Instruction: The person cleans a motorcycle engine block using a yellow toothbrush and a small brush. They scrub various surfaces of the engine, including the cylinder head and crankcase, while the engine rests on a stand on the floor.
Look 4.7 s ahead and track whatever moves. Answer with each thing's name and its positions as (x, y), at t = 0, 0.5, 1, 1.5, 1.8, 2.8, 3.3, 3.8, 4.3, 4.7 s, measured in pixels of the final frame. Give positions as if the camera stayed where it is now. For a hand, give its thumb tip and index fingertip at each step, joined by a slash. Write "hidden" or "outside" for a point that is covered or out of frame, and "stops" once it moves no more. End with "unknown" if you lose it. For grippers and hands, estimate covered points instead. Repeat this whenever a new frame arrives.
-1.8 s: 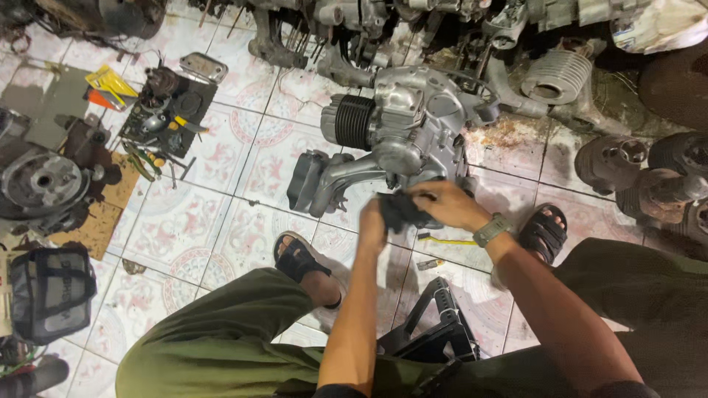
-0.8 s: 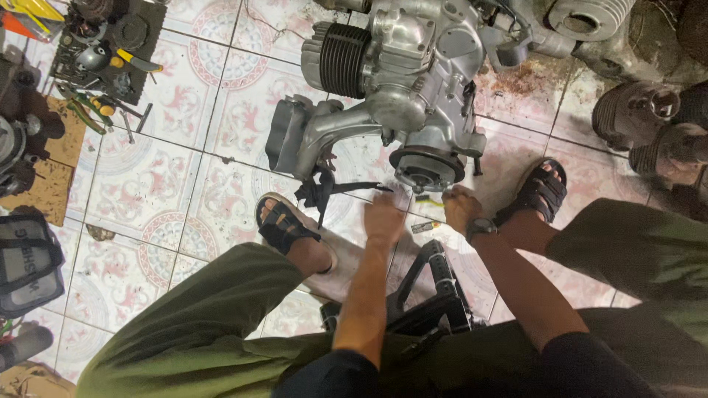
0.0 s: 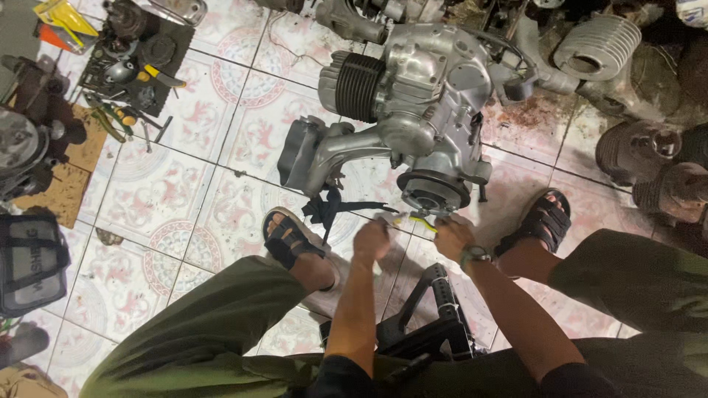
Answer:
yellow-handled brush: (425, 223) (407, 224) (421, 232) stops
small polish tube with yellow tip: (392, 221) (382, 202) (397, 179) (398, 181) (397, 183) (374, 176) (360, 172) (354, 174) stops
left hand: (387, 232)/(386, 229) (385, 205)/(383, 207) (401, 179)/(402, 175) (404, 178)/(405, 178) (404, 180)/(404, 179) (377, 173)/(378, 172) (360, 170)/(361, 169) (355, 170)/(356, 170) stops
right hand: (436, 234)/(437, 225) (419, 236)/(418, 234) (433, 194)/(427, 162) (433, 200)/(420, 170) (434, 201)/(418, 173) (443, 188)/(428, 163) (442, 155)/(417, 133) (436, 154)/(419, 138) (435, 135)/(427, 129) (432, 138)/(431, 141)

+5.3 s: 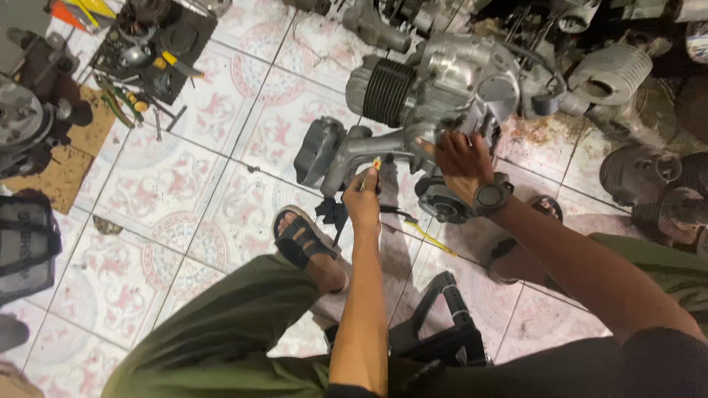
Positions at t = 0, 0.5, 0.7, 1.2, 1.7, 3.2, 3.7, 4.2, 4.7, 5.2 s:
right hand: (447, 141)/(448, 150) (436, 145)/(437, 159) (438, 141)/(432, 146) (461, 150)/(431, 128) (463, 151)/(433, 127) (456, 148)/(433, 126) (449, 151)/(429, 125) (459, 163)/(443, 139) (463, 162)/(442, 139) (457, 173)/(451, 143)

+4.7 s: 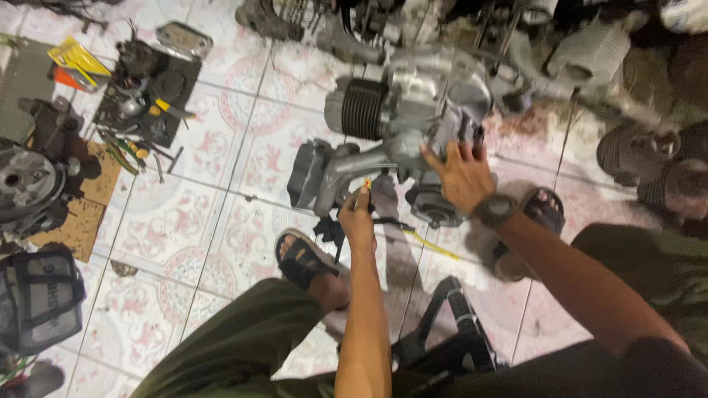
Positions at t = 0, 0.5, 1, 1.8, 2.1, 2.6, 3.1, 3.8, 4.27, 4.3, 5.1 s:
small polish tube with yellow tip: (364, 189) (369, 185) (373, 193) (376, 203) (375, 204) (372, 204) (374, 196) (372, 203) (370, 201) (369, 201) (366, 195)
left hand: (366, 188)/(365, 187) (370, 186)/(370, 187) (373, 187)/(372, 191) (379, 204)/(374, 204) (379, 205)/(374, 205) (375, 204)/(371, 204) (378, 200)/(374, 200) (375, 202)/(371, 202) stops
right hand: (445, 167)/(421, 147) (442, 179)/(431, 150) (446, 174)/(437, 149) (442, 173)/(439, 150) (432, 176)/(434, 150) (432, 181)/(434, 155) (442, 174)/(433, 148) (432, 163)/(418, 141) (434, 161)/(410, 140) (432, 161)/(407, 141) (413, 153)/(413, 148)

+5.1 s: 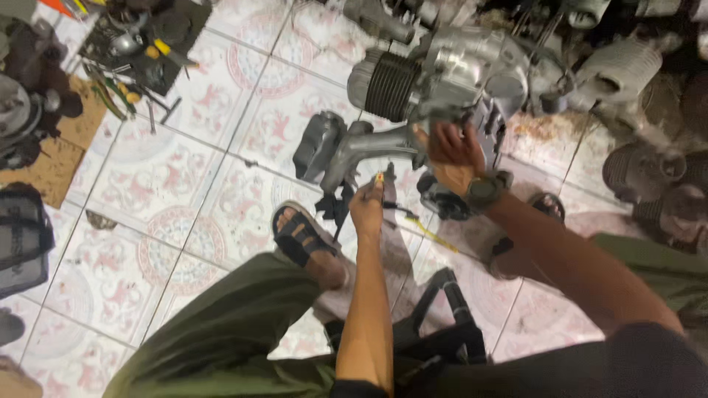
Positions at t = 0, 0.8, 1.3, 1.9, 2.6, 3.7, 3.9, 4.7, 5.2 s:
black cloth rag: (333, 209) (333, 209) (333, 209) (333, 209) (333, 209) (333, 209) (344, 206) (368, 208) (403, 208)
small polish tube with yellow tip: (377, 181) (376, 193) (378, 202) (381, 205) (383, 196) (392, 229) (398, 228) stops
left hand: (382, 190)/(377, 190) (381, 192)/(378, 192) (383, 205)/(379, 204) (382, 202)/(378, 201) (384, 201)/(379, 201) (371, 223)/(362, 222) (354, 215)/(336, 210) (358, 194)/(370, 194) (393, 185)/(390, 202)
right hand: (434, 144)/(434, 140) (440, 162)/(423, 145) (463, 154)/(443, 140) (466, 161)/(450, 152) (472, 164)/(451, 152) (474, 174)/(455, 164) (471, 179)/(454, 172) (422, 228)/(402, 207) (420, 240)/(401, 222)

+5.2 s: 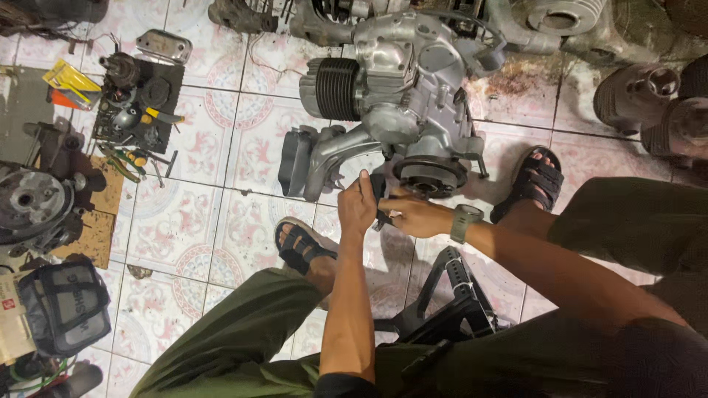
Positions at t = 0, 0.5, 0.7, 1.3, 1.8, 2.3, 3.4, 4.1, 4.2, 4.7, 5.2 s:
black cloth rag: (378, 197) (356, 201) (371, 209) stops
yellow-handled brush: hidden (411, 215) (413, 219) (415, 119) (394, 106) (387, 103) (391, 110) (386, 116) (396, 122) (400, 126) (423, 137)
left hand: (359, 178)/(365, 194) (361, 203)/(348, 204) (358, 195)/(349, 197) (340, 159)/(314, 146) (348, 176)/(327, 157) (343, 178)/(325, 156) (344, 127)/(321, 86) (342, 131)/(335, 85) (341, 131)/(334, 84) (340, 103)/(331, 83) (366, 42)/(328, 69)
right hand: (398, 224)/(376, 211) (441, 217)/(437, 219) (423, 229)/(421, 217) (431, 138)/(426, 133) (415, 126)/(410, 115) (418, 131)/(421, 120) (419, 131)/(424, 127) (409, 131)/(402, 124) (413, 132)/(402, 127) (420, 148)/(416, 143) (432, 147)/(438, 151)

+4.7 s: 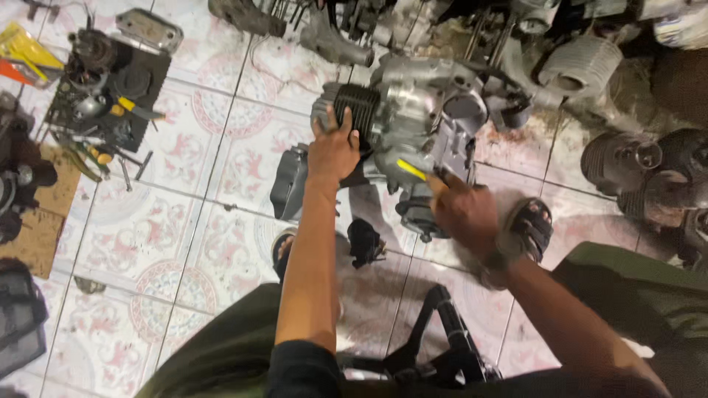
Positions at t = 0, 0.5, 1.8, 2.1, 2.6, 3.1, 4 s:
yellow-handled brush: (413, 170) (434, 181) (431, 175) (438, 176) (435, 187) (430, 184) (439, 191)
left hand: (356, 138)/(347, 115) (411, 98)/(352, 107) (410, 98)/(356, 108) (418, 97)/(360, 111) (416, 105)/(356, 111) (410, 98)/(354, 108) (413, 105)/(355, 111)
right hand: (437, 200)/(433, 195) (445, 197)/(450, 202) (439, 198)/(440, 198) (438, 201)/(438, 197) (440, 202)/(438, 207) (437, 201)/(438, 201) (449, 203)/(453, 206)

